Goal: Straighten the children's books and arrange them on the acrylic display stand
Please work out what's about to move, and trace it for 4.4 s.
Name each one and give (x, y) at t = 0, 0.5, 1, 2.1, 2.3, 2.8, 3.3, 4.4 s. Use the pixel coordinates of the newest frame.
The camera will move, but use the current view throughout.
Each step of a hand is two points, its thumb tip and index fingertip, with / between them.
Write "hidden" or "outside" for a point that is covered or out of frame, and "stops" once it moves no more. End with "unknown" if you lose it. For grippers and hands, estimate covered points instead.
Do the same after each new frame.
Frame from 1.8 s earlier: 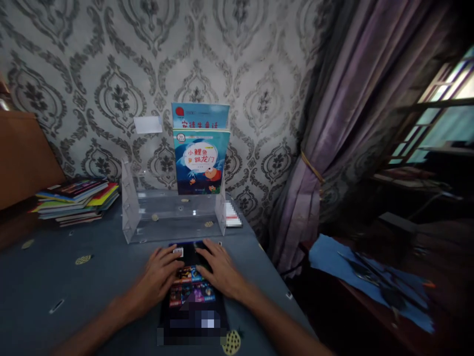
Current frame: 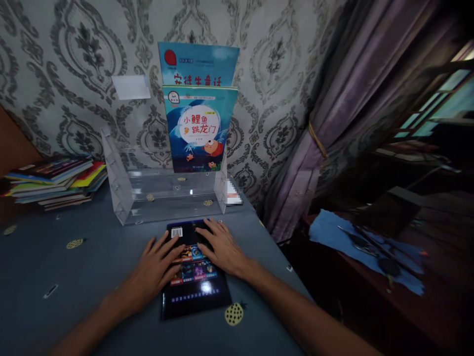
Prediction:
dark blue military sports magazine: (193, 267) (194, 264) (194, 263) (197, 260) (201, 259) (200, 261) stops
left hand: (178, 264)/(186, 246) (178, 266)/(186, 247) (163, 261)/(184, 248) (163, 263)/(179, 246) (166, 253)/(181, 239) (167, 271)/(193, 251) stops

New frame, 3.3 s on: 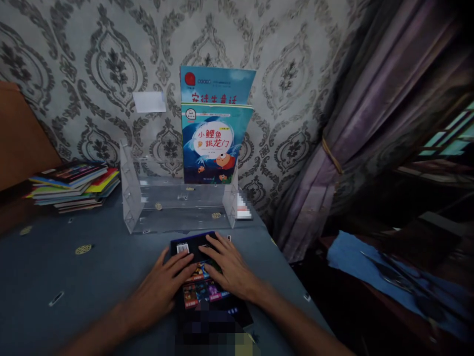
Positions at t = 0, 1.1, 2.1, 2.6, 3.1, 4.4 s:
dark blue military sports magazine: (204, 281) (205, 282) (181, 252) (180, 251) (179, 251) (185, 256)
left hand: (170, 288)/(199, 267) (171, 288)/(199, 268) (168, 251)/(174, 241) (163, 247)/(168, 234) (163, 247)/(169, 235) (154, 258)/(171, 244)

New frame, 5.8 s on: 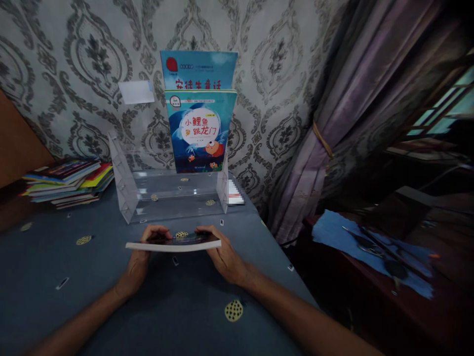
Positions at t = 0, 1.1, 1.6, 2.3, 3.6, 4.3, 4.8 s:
dark blue military sports magazine: (175, 243) (185, 225) (181, 234) (180, 250) (176, 253) (193, 141) (200, 145)
left hand: (147, 241)/(164, 233) (154, 216)/(163, 211) (154, 218)/(167, 216) (180, 241)/(164, 209) (161, 223)/(163, 220) (153, 122)/(163, 140) (171, 132)/(174, 144)
right hand: (205, 241)/(195, 231) (206, 229)/(205, 243) (202, 230)/(201, 244) (194, 254)/(189, 251) (192, 246)/(190, 254) (221, 153)/(214, 149) (221, 149)/(217, 147)

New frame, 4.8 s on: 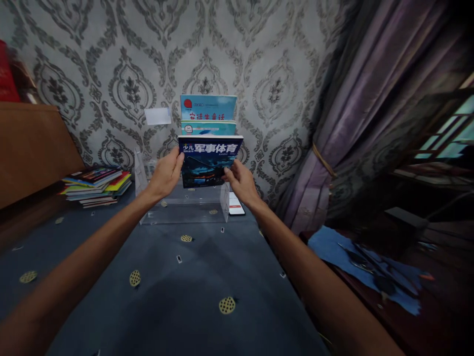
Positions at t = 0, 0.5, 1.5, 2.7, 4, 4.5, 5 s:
dark blue military sports magazine: (207, 162) (208, 169) (209, 177) stops
left hand: (186, 153)/(187, 160) (189, 159)/(188, 167) (191, 174)/(189, 181) (185, 190)/(186, 187) (105, 188)/(104, 179) (79, 194)/(82, 185) (80, 190)/(89, 186)
right hand: (223, 166)/(221, 164) (223, 172)/(223, 172) (226, 177)/(225, 177) (224, 185)/(227, 181) (121, 275)/(114, 276) stops

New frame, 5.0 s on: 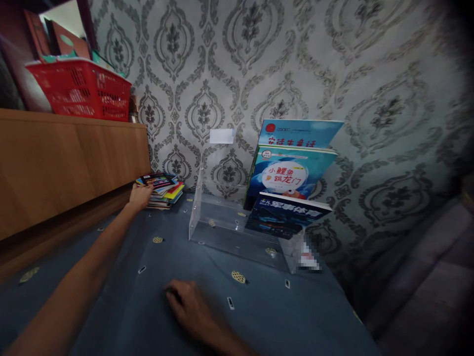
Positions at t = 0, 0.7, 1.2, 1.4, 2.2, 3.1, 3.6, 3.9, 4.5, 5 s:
black book with colorful pictures: (156, 183) (145, 185) (144, 187) (139, 193) (120, 213) (116, 226) (125, 220) stops
light blue book with yellow label: hidden (168, 185) (168, 185) (168, 185) (168, 185) (168, 185) (168, 185) (159, 181) (159, 183) (156, 169)
left hand: (147, 193)/(153, 191) (134, 197)/(136, 189) (146, 195)/(153, 189) (133, 206)/(143, 194) (110, 231)/(117, 221) (127, 233)/(128, 226) (162, 195)/(161, 189) (160, 188)/(155, 188) (161, 193)/(161, 190) (145, 175)/(150, 171)

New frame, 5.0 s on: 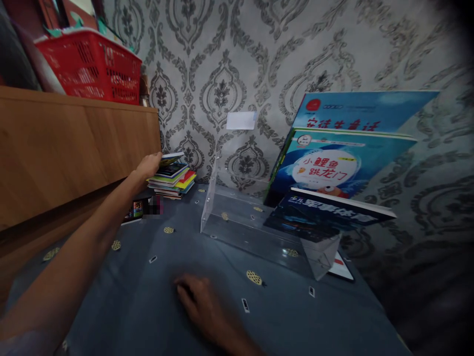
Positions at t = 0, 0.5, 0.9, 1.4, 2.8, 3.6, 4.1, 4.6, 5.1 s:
light blue book with yellow label: (167, 156) (167, 172) (164, 172) (167, 177) (161, 228) (165, 240) (169, 237) (180, 248) (179, 260)
left hand: (156, 163)/(160, 159) (170, 182)/(174, 182) (173, 183)/(175, 180) (156, 195)/(162, 183) (161, 213)/(157, 206) (167, 215)/(167, 208) (177, 214)/(178, 208) (179, 214)/(174, 214) (179, 218)/(185, 215)

